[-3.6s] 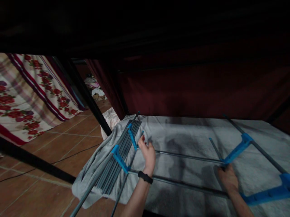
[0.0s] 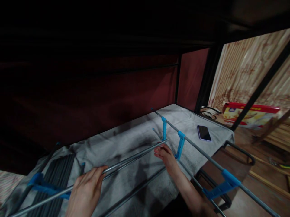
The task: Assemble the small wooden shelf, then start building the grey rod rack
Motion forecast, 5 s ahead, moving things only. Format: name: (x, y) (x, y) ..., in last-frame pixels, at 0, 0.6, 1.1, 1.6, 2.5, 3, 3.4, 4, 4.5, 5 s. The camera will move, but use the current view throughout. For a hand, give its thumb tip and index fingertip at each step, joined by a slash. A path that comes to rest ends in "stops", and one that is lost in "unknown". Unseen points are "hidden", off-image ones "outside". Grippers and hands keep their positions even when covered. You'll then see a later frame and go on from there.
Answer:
grey rod rack frame with blue connectors: (140, 184) (140, 184) (140, 184) (140, 184) (140, 184) (140, 184) (140, 184) (140, 184) (143, 172) (144, 171)
grey metal rod: (106, 171) (120, 177) (136, 165) (134, 156) (129, 154) (118, 153) (114, 152) (113, 149) stops
left hand: (105, 174)/(108, 169) (120, 180)/(130, 169) (125, 177)/(131, 169) (120, 165)/(126, 159) (113, 163)/(120, 156) (111, 160)/(118, 152) (132, 141)/(136, 136) (163, 127)/(162, 124) (160, 125)/(161, 123) (160, 125)/(161, 126)
right hand: (159, 149)/(160, 145) (166, 146)/(166, 144) (168, 147)/(168, 147) (166, 144)/(165, 144) (161, 142)/(161, 140) (157, 137)/(159, 137) (155, 133)/(157, 134) (155, 130)/(153, 130) (163, 129)/(162, 125) (162, 129)/(160, 125)

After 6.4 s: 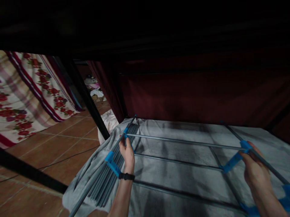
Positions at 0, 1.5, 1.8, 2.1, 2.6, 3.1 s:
left hand: (127, 139)/(124, 136) (129, 139)/(127, 136) (135, 155)/(135, 152) (134, 154)/(134, 155) (136, 155)/(135, 156) (136, 157)/(136, 154)
right hand: (243, 151)/(247, 144) (238, 157)/(241, 152) (225, 173)/(225, 168) (226, 173)/(226, 168) (226, 173)/(228, 171) (225, 176)/(233, 173)

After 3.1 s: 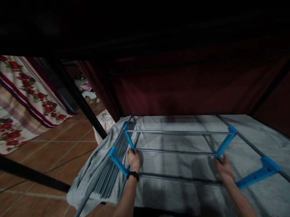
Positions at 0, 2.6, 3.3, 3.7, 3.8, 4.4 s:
grey metal rod: hidden (144, 90) (197, 133) (184, 158) (187, 159) (177, 166)
left hand: (135, 152)/(134, 149) (145, 92)/(139, 96) (196, 138)/(193, 133) (180, 161)/(181, 159) (179, 162)/(180, 161) (167, 167)/(172, 167)
right hand: (214, 158)/(221, 155) (192, 193)/(187, 191) (195, 193)/(188, 190) (221, 175)/(219, 167) (224, 171)/(223, 164) (210, 174)/(207, 169)

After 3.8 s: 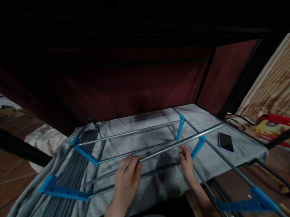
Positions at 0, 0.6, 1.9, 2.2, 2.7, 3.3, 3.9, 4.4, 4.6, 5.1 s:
grey rod rack frame with blue connectors: (147, 168) (147, 168) (145, 164) (143, 160) stops
grey metal rod: (135, 131) (135, 131) (133, 128) (131, 126) stops
grey metal rod: (147, 157) (145, 165) (157, 149) (155, 145) (144, 153) (143, 156) (133, 151) (123, 144) (128, 133) (142, 143)
left hand: (140, 163)/(142, 161) (135, 171)/(140, 168) (98, 152)/(95, 155) (98, 149)/(97, 151) (115, 161)/(115, 160) (118, 158)/(119, 158) (123, 150)/(124, 148) (131, 144)/(129, 136) (129, 140)/(128, 131) (132, 149)/(137, 143)
right hand: (181, 153)/(180, 148) (171, 161)/(169, 157) (175, 138)/(177, 136) (172, 135)/(173, 133) (167, 148)/(169, 147) (171, 151)/(171, 149) unknown

